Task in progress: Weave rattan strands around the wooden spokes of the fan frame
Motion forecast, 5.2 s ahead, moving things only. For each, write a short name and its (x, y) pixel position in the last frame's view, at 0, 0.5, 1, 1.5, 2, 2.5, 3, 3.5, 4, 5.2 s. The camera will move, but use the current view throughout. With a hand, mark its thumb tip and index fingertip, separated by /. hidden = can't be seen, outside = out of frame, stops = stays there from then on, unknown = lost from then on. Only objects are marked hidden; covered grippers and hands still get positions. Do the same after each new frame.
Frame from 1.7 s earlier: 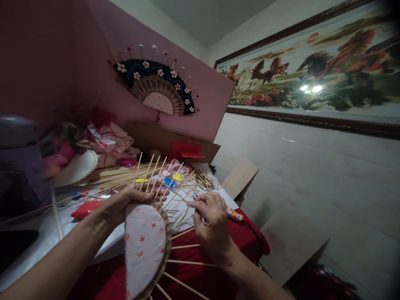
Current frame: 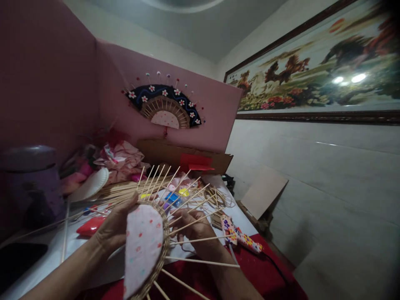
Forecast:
semicircular fan frame with wooden spokes: (147, 244) (149, 240) (99, 254) (97, 266) (101, 264) stops
thin tan rattan strand: (176, 218) (180, 215) (173, 216) (163, 223) (172, 229) (158, 235) (155, 236) (160, 235) (158, 236) (188, 251)
left hand: (146, 200)/(150, 205) (149, 209)/(150, 209) (114, 213)/(112, 215) (112, 224)/(110, 227) (113, 225)/(114, 224) (111, 226)/(107, 225) (110, 228)/(107, 226) (109, 227)/(107, 223) (108, 227)/(106, 222) (107, 229)/(106, 222)
right hand: (181, 212)/(172, 217) (182, 208)/(172, 208) (196, 208)/(196, 208) (191, 223)/(191, 222) (182, 242)/(182, 238) (166, 259)/(165, 258) (160, 260)/(162, 261) (169, 257)/(169, 252) (167, 264)/(168, 262) (242, 243)/(240, 243)

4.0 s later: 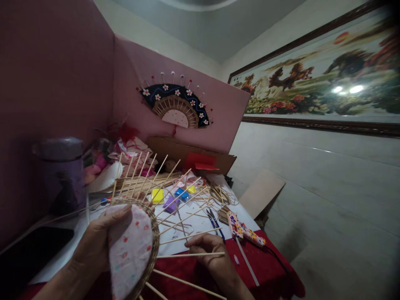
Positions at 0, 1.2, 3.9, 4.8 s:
semicircular fan frame with wooden spokes: (134, 245) (133, 246) hidden (141, 251)
floral patterned hot glue gun: (243, 231) (242, 228) (244, 221) (215, 225)
thin tan rattan strand: (182, 223) (197, 259) stops
right hand: (188, 249)/(187, 247) (252, 234)/(248, 235) (239, 236)/(244, 254) (211, 240)/(214, 249)

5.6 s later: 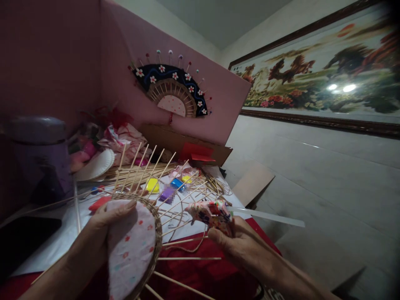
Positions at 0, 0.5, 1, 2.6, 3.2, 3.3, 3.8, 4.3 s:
floral patterned hot glue gun: (213, 216) (213, 216) (213, 217) (248, 211) (233, 216) (240, 219) stops
thin tan rattan strand: (194, 248) (194, 248) (194, 248) (194, 248) (194, 248) (194, 248) (178, 208) (179, 204)
left hand: (142, 211)/(140, 209) (142, 210)/(141, 209) (142, 210)/(140, 209) (138, 210)/(139, 203) (137, 211)/(136, 205) (137, 210)/(136, 204) (135, 208)/(131, 203) (135, 208)/(132, 205)
right hand: (207, 230)/(202, 230) (207, 230)/(200, 230) (208, 231)/(200, 232) (244, 216)/(243, 209) (233, 208)/(230, 213) (206, 223)/(204, 233) (185, 212)/(183, 210) (183, 208)/(183, 210)

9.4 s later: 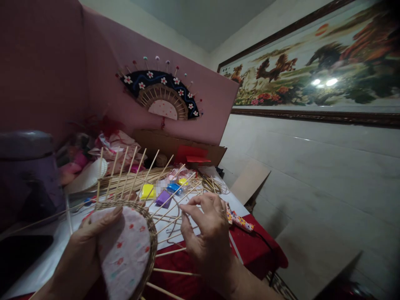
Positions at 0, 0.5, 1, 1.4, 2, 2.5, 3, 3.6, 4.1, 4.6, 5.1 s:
thin tan rattan strand: (178, 208) (176, 208) (177, 208) (176, 208) (177, 208) (177, 208) (176, 208) (177, 208) (176, 212) (192, 242) (182, 243)
right hand: (186, 214)/(180, 209) (183, 216)/(174, 207) (185, 215)/(176, 209) (183, 215)/(174, 208) (184, 213)/(175, 207) (184, 214)/(176, 207) (183, 215)/(175, 207) (184, 215)/(176, 208) (200, 211)/(194, 206) (208, 183)/(211, 186) (199, 195)/(201, 205)

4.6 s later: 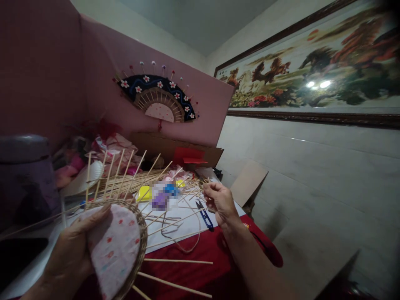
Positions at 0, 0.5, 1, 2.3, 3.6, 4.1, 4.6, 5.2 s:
semicircular fan frame with wooden spokes: (119, 244) (120, 242) (122, 234) (140, 222) stops
thin tan rattan strand: (186, 242) (177, 244) (183, 244) hidden (182, 234) stops
left hand: (116, 216)/(115, 206) (117, 213)/(114, 208) (120, 208)/(120, 204) (135, 199)/(139, 198) stops
right hand: (202, 183)/(205, 187) (194, 196)/(196, 206) (185, 209)/(189, 208) unknown

